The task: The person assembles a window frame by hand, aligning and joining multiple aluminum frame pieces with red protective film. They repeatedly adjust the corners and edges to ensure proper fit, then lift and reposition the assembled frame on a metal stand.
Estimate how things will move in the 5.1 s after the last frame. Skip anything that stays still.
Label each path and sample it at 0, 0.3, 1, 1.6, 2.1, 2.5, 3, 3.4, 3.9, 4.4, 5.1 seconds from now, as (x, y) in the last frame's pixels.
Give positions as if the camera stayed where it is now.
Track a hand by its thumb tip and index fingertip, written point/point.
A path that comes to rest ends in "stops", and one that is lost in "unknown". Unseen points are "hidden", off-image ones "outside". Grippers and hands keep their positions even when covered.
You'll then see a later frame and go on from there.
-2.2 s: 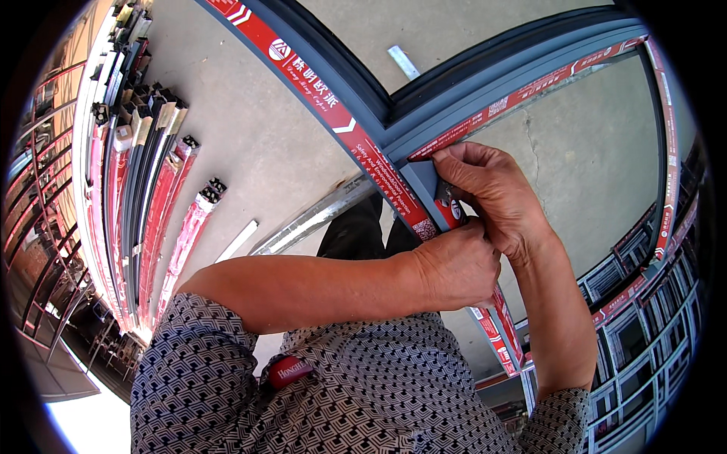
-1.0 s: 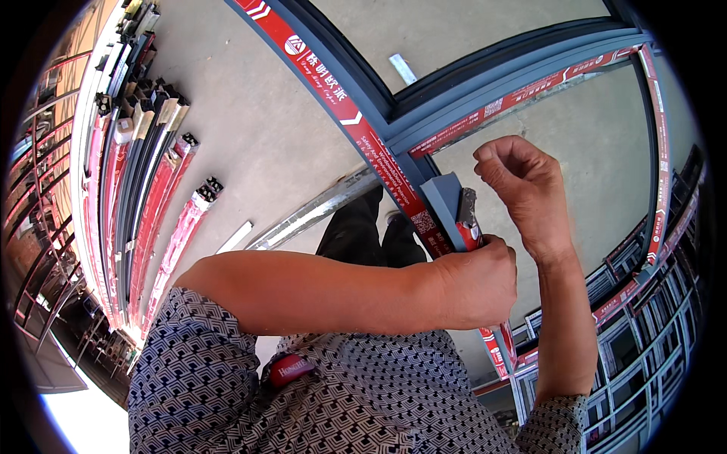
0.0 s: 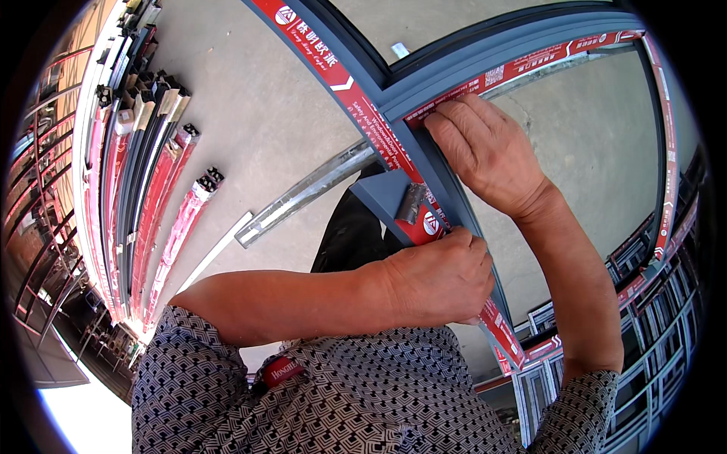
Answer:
short mitered aluminum profile with red film: (466, 284) (467, 282) (468, 282) (469, 282) (469, 281) (469, 281) (471, 282) (470, 282) (471, 281) (473, 275) (484, 252)
red protective film strip with gray backing: (426, 111) (425, 111) (422, 112) (423, 115) (423, 110) (423, 109) (421, 111) (424, 113) (439, 108) (534, 83) (538, 112)
left hand: (462, 312)/(455, 277) (463, 308)/(457, 276) (465, 305)/(458, 277) (465, 306)/(459, 277) (468, 303)/(460, 278) (467, 306)/(459, 277) (467, 308)/(460, 277) (466, 308)/(461, 276) (468, 309)/(459, 277) (471, 310)/(458, 273) (481, 275)/(460, 224)
right hand: (448, 144)/(435, 125) (444, 138)/(443, 129) (448, 134)/(446, 126) (440, 136)/(439, 126) (438, 147)/(428, 130) (438, 141)/(425, 120) (436, 141)/(431, 123) (440, 131)/(428, 112) (458, 111)/(462, 105) (564, 97)/(574, 109) (503, 306)/(510, 290)

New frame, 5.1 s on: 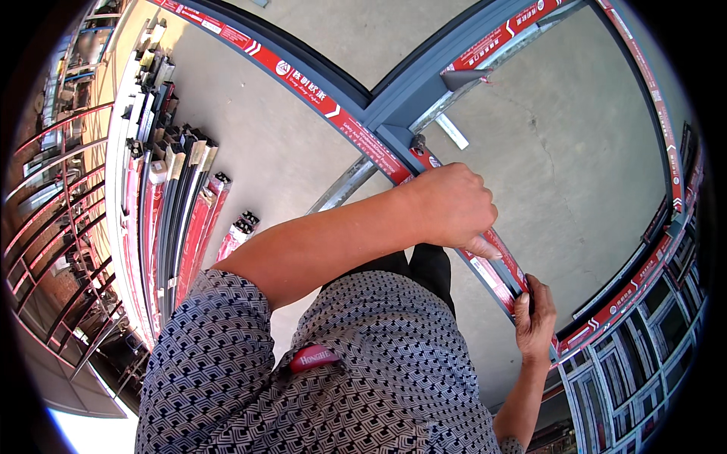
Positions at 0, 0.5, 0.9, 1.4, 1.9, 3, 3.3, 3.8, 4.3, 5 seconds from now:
short mitered aluminum profile with red film: (491, 241) (491, 241) (496, 250) (498, 268) (501, 278) (497, 277) (495, 273) (496, 270) (493, 265) (489, 255)
left hand: (488, 259)/(461, 217) (490, 256)/(467, 216) (491, 266)/(471, 227) (496, 275)/(479, 242) (500, 277)/(475, 246) (498, 277)/(474, 245) (496, 277)/(474, 244) (497, 276)/(474, 242) (494, 273)/(476, 237) (482, 257)/(464, 216)
right hand: (521, 291)/(529, 276) (519, 293)/(528, 278) (521, 298)/(529, 284) (526, 311)/(533, 296) (525, 317)/(532, 304) (524, 317)/(529, 306) (524, 315)/(529, 303) (523, 311)/(529, 301) (521, 307)/(528, 295) (511, 294)/(520, 283)

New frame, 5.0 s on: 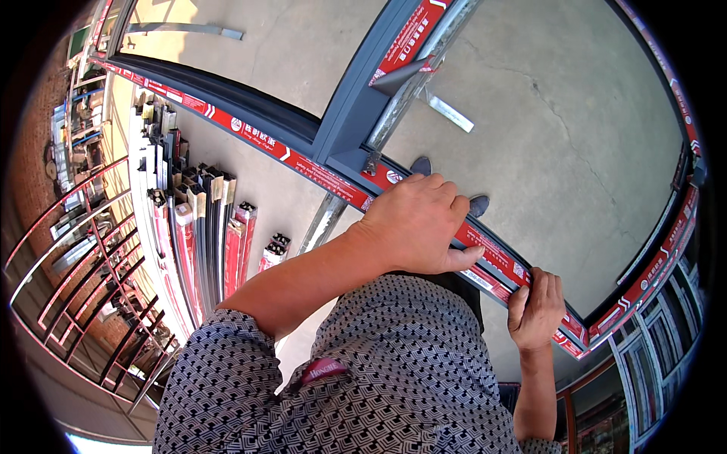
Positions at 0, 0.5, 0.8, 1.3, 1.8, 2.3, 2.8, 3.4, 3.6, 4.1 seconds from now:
left hand: (473, 253)/(447, 213) (446, 230)/(430, 199) (462, 237)/(457, 216) (459, 221)/(455, 214) (454, 214)/(440, 201) (448, 216)/(430, 200) (446, 218)/(429, 200) (437, 214)/(425, 198) (445, 212)/(428, 196) (445, 212)/(429, 196)
right hand: (521, 285)/(532, 271) (503, 274)/(518, 263) (486, 269)/(503, 265) (489, 274)/(502, 266) (519, 299)/(531, 295) stops

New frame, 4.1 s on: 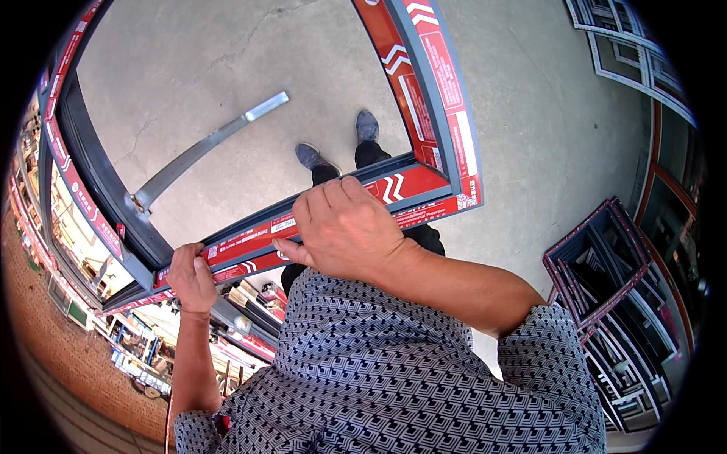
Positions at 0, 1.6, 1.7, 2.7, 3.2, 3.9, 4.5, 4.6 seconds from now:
short mitered aluminum profile with red film: (236, 243) (249, 240) (245, 247) (257, 256) (247, 251) (250, 246) (246, 245) (244, 243)
red protective film strip with gray backing: (424, 136) (424, 136) (424, 136) (374, 74) (387, 109) stops
left hand: (197, 254)/(201, 246) (331, 144)/(343, 123) (345, 147)/(360, 126) (330, 57)/(317, 60) (215, 187)/(224, 187) (239, 270)/(220, 246) stops
right hand: (287, 243)/(323, 215) (262, 261)/(300, 229) (257, 269)/(295, 236) (280, 272)/(319, 240) (285, 257)/(323, 226) (285, 258)/(325, 232) (286, 254)/(322, 221) (285, 251)/(319, 217)

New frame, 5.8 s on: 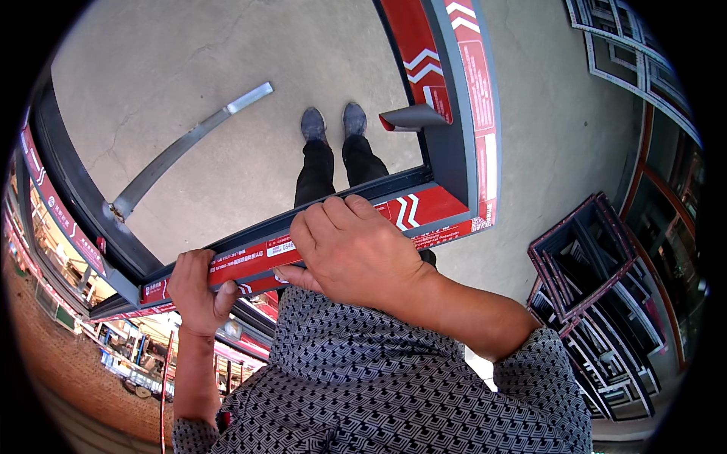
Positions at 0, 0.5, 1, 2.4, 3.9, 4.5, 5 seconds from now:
short mitered aluminum profile with red film: (239, 260) (236, 269) (238, 269) (327, 198) (368, 194) (366, 187) (359, 187)
left hand: (239, 279)/(211, 253) (234, 290)/(208, 261) (242, 287)/(212, 260) (289, 277)/(242, 242) (293, 284)/(237, 246) stops
right hand: (289, 271)/(315, 231) (283, 280)/(312, 238) (289, 280)/(315, 235) (518, 172)/(520, 138) (553, 180)/(556, 139) (552, 176)/(554, 131) (544, 172)/(548, 133)

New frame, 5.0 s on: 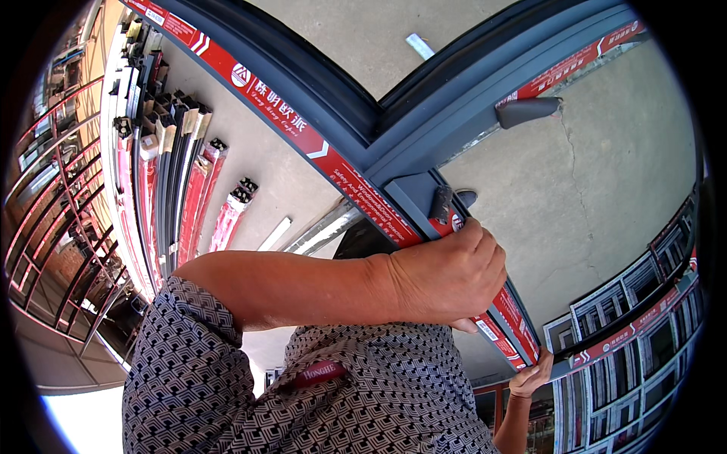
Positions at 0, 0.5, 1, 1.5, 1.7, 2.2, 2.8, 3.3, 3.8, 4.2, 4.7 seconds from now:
left hand: (467, 319)/(473, 261) (467, 314)/(472, 259) (463, 312)/(471, 259) (463, 310)/(468, 260) (461, 310)/(469, 259) (462, 309)/(470, 257) (464, 311)/(469, 259) (464, 310)/(471, 258) (461, 311)/(469, 258) (409, 264)/(443, 212) (403, 229)/(442, 199)
right hand: (535, 363)/(539, 348) (534, 362)/(539, 345) (535, 361)/(539, 344) (536, 361)/(538, 346) (536, 361)/(539, 345) (536, 360)/(539, 345) (536, 360)/(538, 344) (536, 360)/(538, 344) (530, 359)/(533, 344) (511, 337)/(518, 331) (509, 325)/(511, 327)

